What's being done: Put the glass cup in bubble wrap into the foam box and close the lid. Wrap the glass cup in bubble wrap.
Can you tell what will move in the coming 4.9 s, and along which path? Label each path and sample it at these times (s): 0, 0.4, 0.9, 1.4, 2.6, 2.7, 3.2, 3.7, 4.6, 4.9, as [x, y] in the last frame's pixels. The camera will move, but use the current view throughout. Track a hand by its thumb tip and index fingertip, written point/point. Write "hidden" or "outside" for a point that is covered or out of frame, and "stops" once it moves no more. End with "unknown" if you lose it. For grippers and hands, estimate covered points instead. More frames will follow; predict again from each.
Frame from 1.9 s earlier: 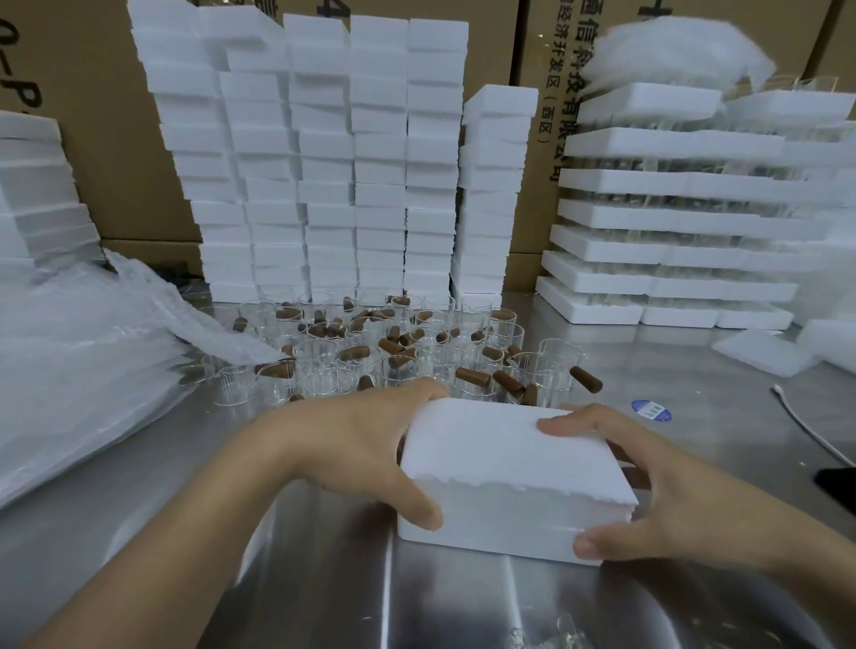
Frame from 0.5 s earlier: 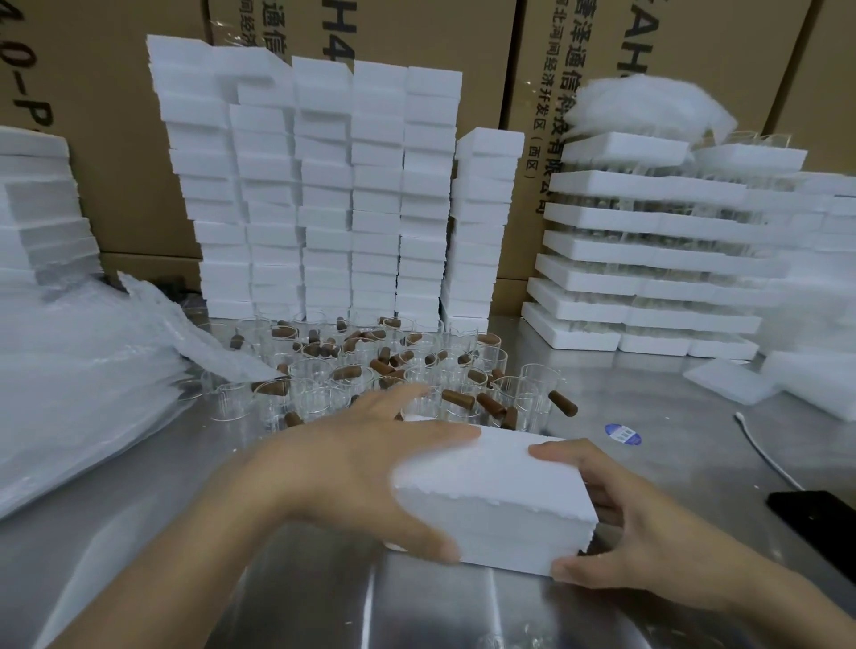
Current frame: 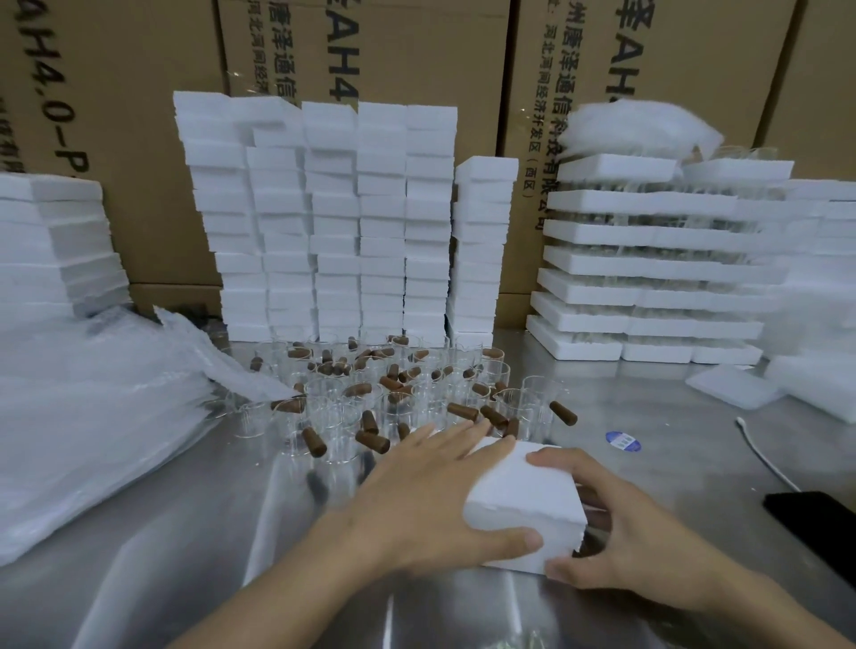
closed white foam box: [519, 502] hidden hidden hidden hidden hidden [522, 322] stops
white foam box base: [487, 170] [487, 170] [487, 170] [487, 170] [487, 170] [487, 170] [487, 170] hidden hidden [589, 373]
white foam box lid: [484, 191] [484, 191] [484, 191] [484, 191] [484, 191] [484, 191] [484, 191] hidden hidden [565, 400]

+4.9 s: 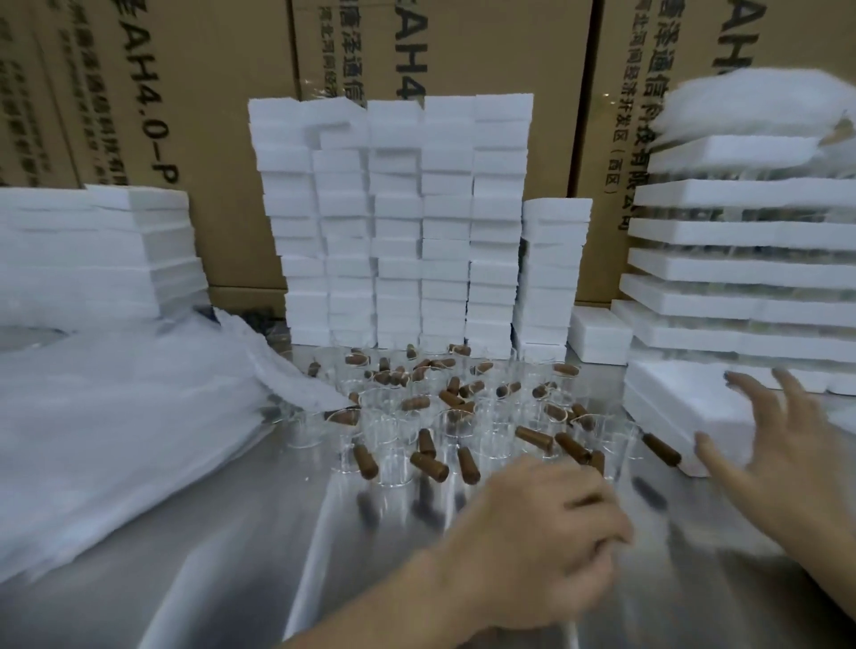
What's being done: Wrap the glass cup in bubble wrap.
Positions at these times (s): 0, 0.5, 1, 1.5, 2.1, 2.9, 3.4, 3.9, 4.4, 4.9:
bubble wrap pouch: [277, 368] [277, 368] [298, 364] [464, 371] [595, 519] [601, 559] [609, 580] [611, 579] [543, 550] [543, 550]
glass cup with wooden handle: [460, 436] [460, 436] [460, 436] [460, 436] [460, 436] [460, 436] [460, 436] [463, 437] [516, 372] [512, 364]
left hand: [605, 532]/[617, 530] [380, 345]/[385, 345] [255, 338]/[282, 301] [468, 341]/[461, 310] [543, 480]/[581, 455] [598, 534]/[609, 508] [568, 550]/[559, 528] [591, 538]/[566, 519] [545, 451]/[546, 455] [516, 397]/[483, 331]
right hand: [698, 432]/[729, 380] [587, 470]/[588, 460] [584, 477]/[578, 469] [576, 488]/[573, 472] [601, 487]/[615, 489] [606, 445]/[594, 440] [459, 432]/[492, 466] [464, 438]/[479, 463] [533, 392]/[538, 425] [543, 390]/[536, 379]

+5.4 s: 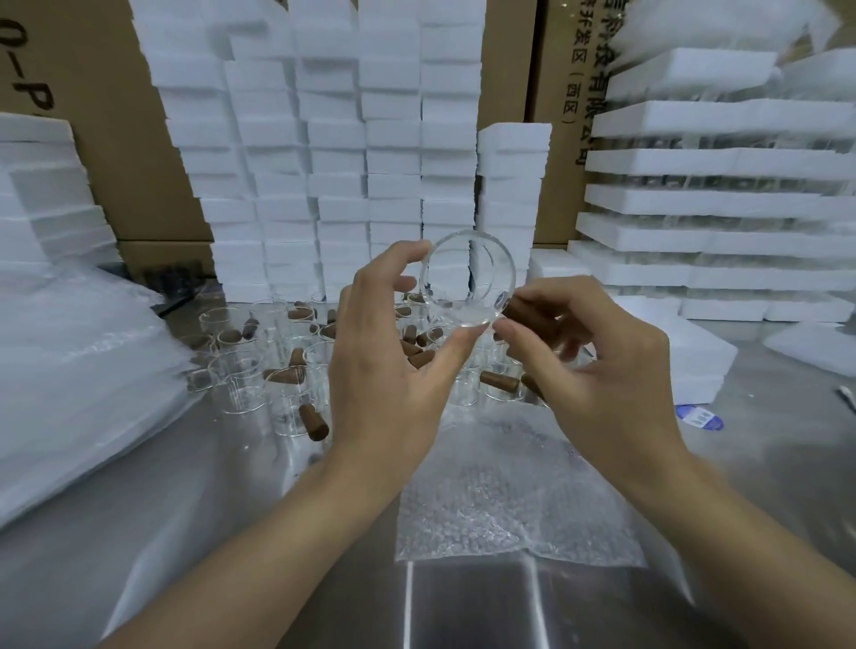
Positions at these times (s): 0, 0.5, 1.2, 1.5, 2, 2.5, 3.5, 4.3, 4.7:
bubble wrap pouch: [515, 495] [515, 495] [515, 495] [515, 495] [515, 495] [515, 495] [515, 495] [515, 495] [573, 505]
glass cup with wooden handle: [469, 278] [501, 288] [469, 336] [464, 328] [480, 335] [486, 360] [475, 333] [468, 324] [585, 270]
left hand: [480, 319]/[423, 246] [488, 331]/[453, 267] [481, 371]/[454, 275] [476, 367]/[440, 273] [491, 376]/[417, 242] [460, 380]/[470, 300] [481, 373]/[449, 298] [477, 358]/[445, 271] [564, 499]/[576, 454]
right hand: [502, 324]/[515, 303] [545, 288]/[519, 359] [517, 312]/[517, 336] [466, 384]/[510, 281] [480, 368]/[506, 297] [477, 386]/[486, 317] [477, 369]/[499, 306] [497, 353]/[482, 355] [561, 311]/[561, 311]

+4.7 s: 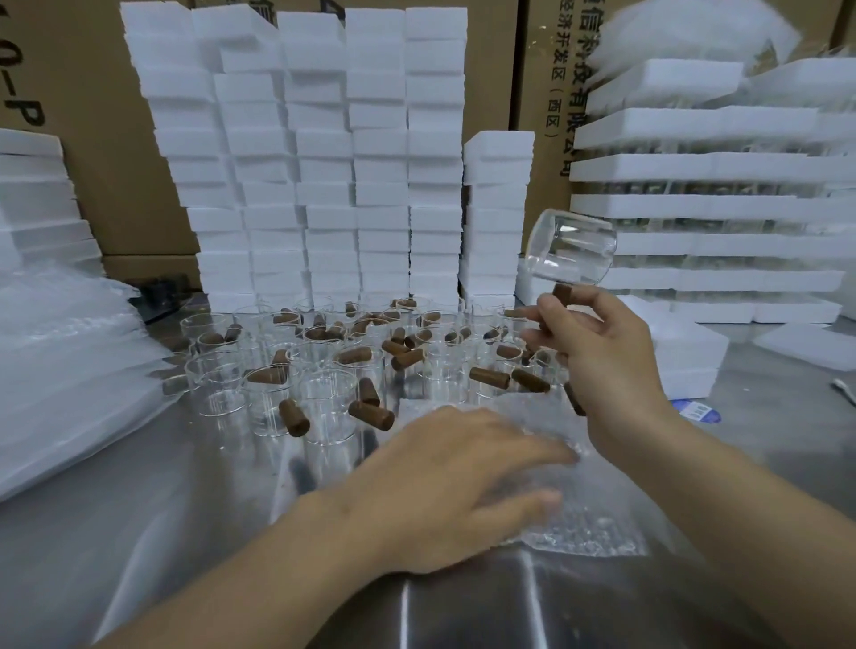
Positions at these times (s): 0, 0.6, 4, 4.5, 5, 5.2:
bubble wrap pouch: [568, 488] [508, 502] [522, 360] [524, 365] [479, 330] [467, 325]
glass cup with wooden handle: [571, 249] [557, 261] [480, 301] [481, 306] [422, 298] [414, 302]
left hand: [560, 484]/[571, 441] [519, 441]/[501, 461] [456, 309]/[444, 286] [466, 323]/[440, 307] [415, 283]/[423, 298] [400, 282]/[416, 300]

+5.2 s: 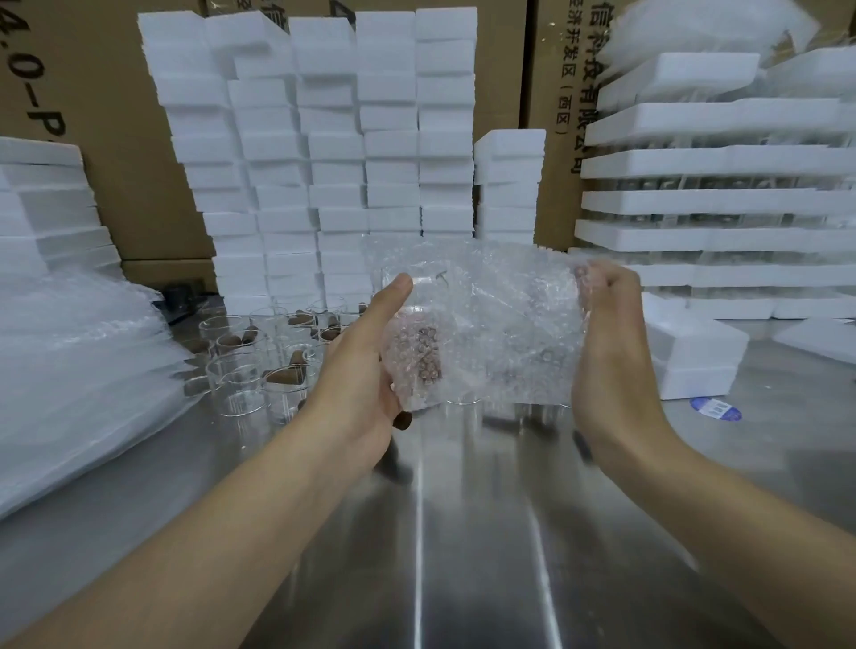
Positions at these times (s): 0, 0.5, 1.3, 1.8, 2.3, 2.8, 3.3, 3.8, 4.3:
white foam box base: [690, 332] [690, 332] [690, 332] [690, 332] [690, 332] [690, 332] [690, 332] [647, 323] [556, 274]
bubble wrap pouch: [484, 324] [482, 333] [486, 328] [480, 345] [467, 347] [453, 345] [472, 329] [447, 332] [402, 276]
glass cup with wooden handle: [431, 301] [448, 305] [472, 325] [477, 329] [465, 334] [452, 329] [472, 327] [427, 323] [382, 284]
left hand: [418, 282]/[432, 299] [445, 286]/[453, 302] [465, 309]/[481, 324] [461, 299]/[495, 315] [450, 300]/[497, 320] [424, 302]/[491, 317] [468, 302]/[489, 318] [450, 311]/[431, 305] [380, 263]/[389, 286]
right hand: [603, 263]/[566, 270] [474, 347]/[500, 277] [522, 307]/[513, 298] [502, 334]/[494, 345] [500, 347]/[503, 314] [485, 327]/[473, 308] [495, 333]/[491, 361] [678, 345]/[684, 327] [598, 287]/[606, 307]

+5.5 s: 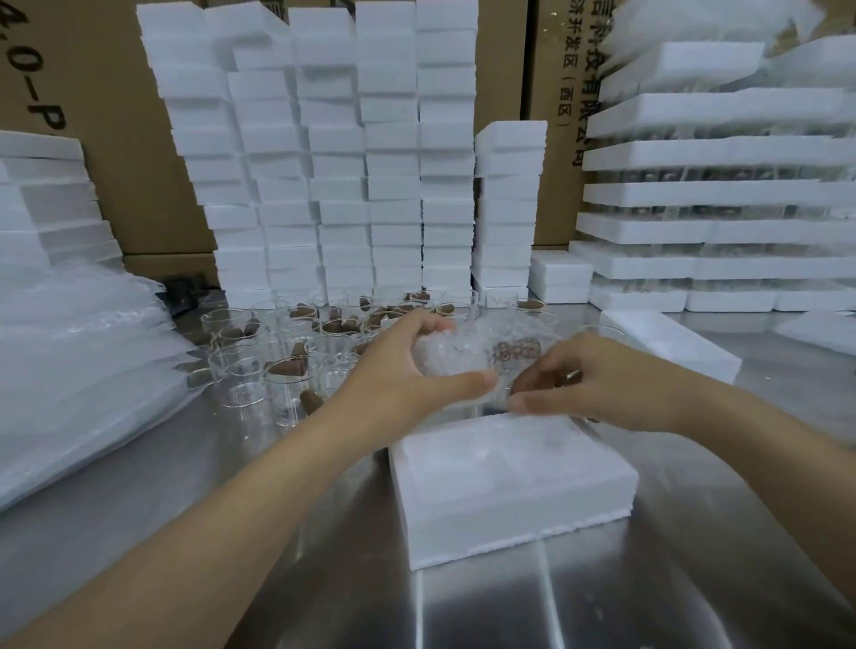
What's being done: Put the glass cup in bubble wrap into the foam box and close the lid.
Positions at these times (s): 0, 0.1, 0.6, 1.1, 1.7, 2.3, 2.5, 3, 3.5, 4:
white foam box base: [512, 484] [513, 483] [516, 460] stops
white foam box lid: [673, 345] [673, 345] [673, 345] [673, 345] [673, 345] [673, 345] [661, 339] [648, 332] [540, 245] [550, 333]
bubble wrap pouch: [481, 351] [484, 350] [508, 386] [504, 406] [491, 406] [498, 410] [501, 417] [502, 415] [491, 415] [491, 415]
glass cup with wooden handle: [455, 352] [458, 352] [477, 386] [481, 403] [473, 403] [475, 408] [478, 414] [479, 409] [470, 411] [470, 411]
left hand: [499, 377]/[463, 330] [505, 379]/[466, 331] [510, 432]/[483, 367] [518, 401]/[517, 358] [517, 412]/[511, 381] [518, 426]/[502, 382] [523, 426]/[504, 394] [530, 416]/[514, 386] [475, 305]/[418, 209] [489, 376]/[469, 270]
right hand: [507, 401]/[506, 399] [511, 427]/[512, 420] [531, 416]/[559, 415] [534, 396]/[536, 403] [483, 382]/[498, 390] [541, 312]/[550, 345] [607, 321]/[609, 338] [674, 357]/[684, 372] [639, 232]/[586, 230] [588, 271]/[579, 302]

